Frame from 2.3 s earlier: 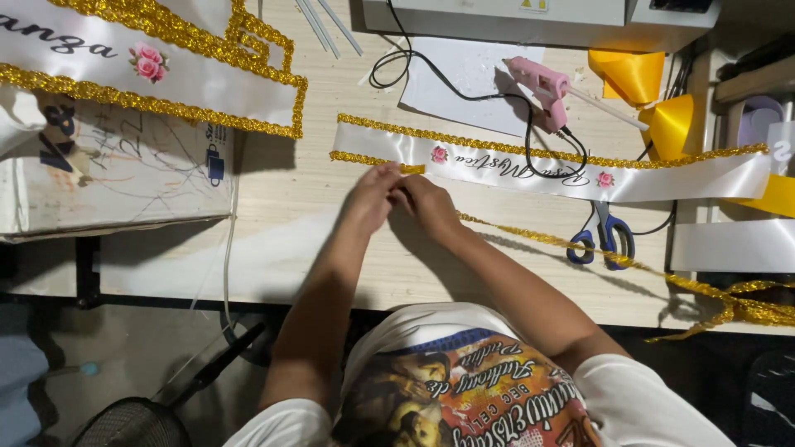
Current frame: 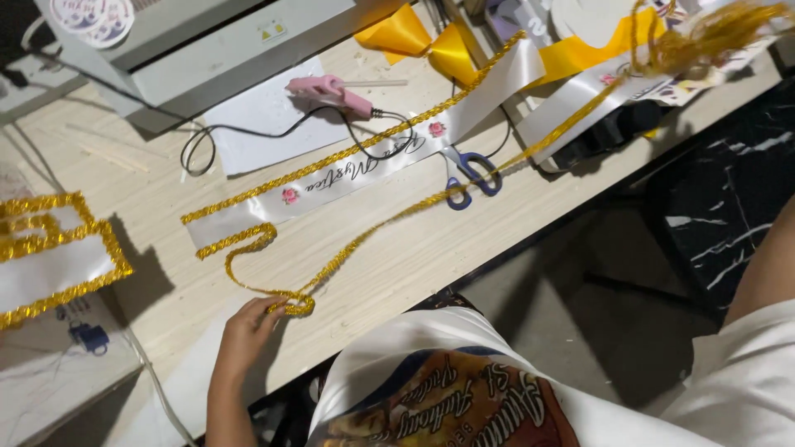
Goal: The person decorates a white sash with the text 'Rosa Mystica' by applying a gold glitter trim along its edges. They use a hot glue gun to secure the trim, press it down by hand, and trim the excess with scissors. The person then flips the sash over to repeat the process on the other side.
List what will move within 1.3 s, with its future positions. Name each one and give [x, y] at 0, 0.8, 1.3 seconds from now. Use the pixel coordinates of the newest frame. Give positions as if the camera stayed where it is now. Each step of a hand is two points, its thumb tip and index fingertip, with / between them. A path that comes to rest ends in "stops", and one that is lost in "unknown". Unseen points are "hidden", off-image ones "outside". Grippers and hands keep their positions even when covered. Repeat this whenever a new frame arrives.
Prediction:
gold glitter trim: [373, 231] [391, 206] [373, 217]
left hand: [281, 311]/[280, 299] [295, 315]/[291, 301] [276, 253]/[260, 241]

